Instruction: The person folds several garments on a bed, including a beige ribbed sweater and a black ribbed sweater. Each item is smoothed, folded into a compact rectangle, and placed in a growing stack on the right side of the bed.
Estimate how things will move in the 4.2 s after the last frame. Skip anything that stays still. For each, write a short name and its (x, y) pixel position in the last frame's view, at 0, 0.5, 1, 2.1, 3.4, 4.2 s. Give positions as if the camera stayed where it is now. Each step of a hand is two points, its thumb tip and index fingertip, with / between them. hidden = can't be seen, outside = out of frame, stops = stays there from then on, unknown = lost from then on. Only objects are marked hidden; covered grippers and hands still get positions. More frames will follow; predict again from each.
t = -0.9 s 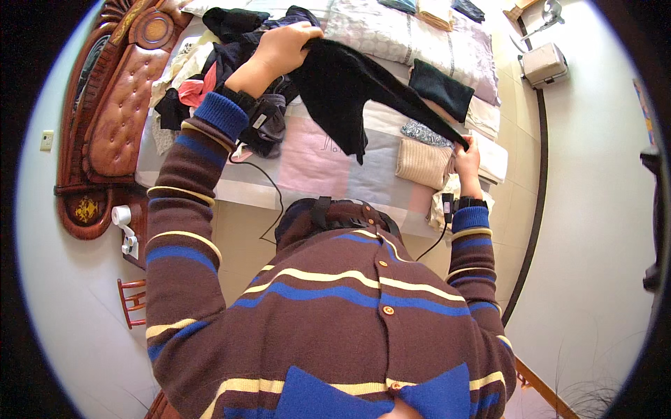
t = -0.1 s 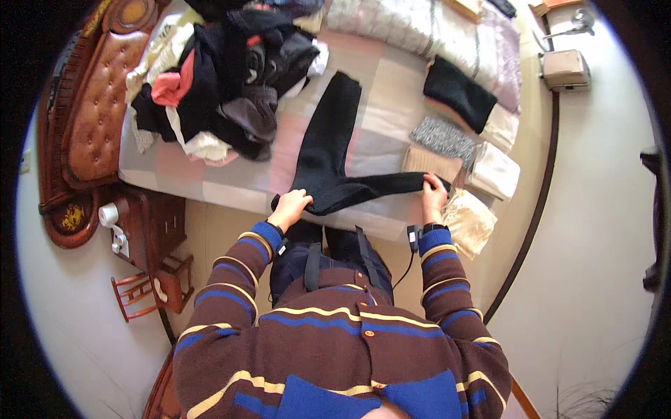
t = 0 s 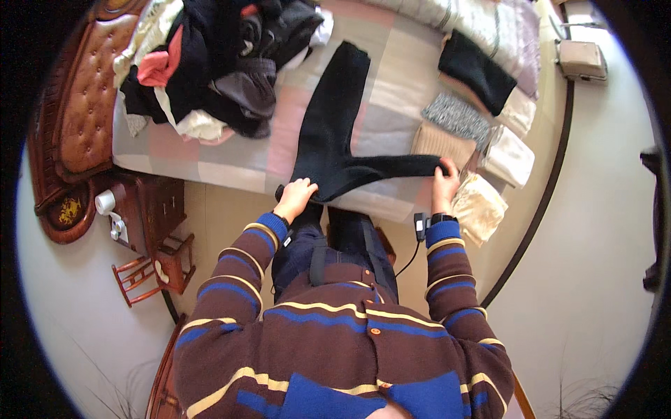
left hand: (309, 193)/(313, 190) (343, 184)/(350, 175) (370, 191)/(368, 165) (279, 147)/(275, 145) (236, 195)/(226, 194) (219, 202)/(218, 199)
right hand: (435, 168)/(442, 159) (436, 174)/(463, 180) (406, 171)/(413, 159) (337, 172)/(345, 163) (386, 249)/(384, 253) (383, 302)/(377, 304)

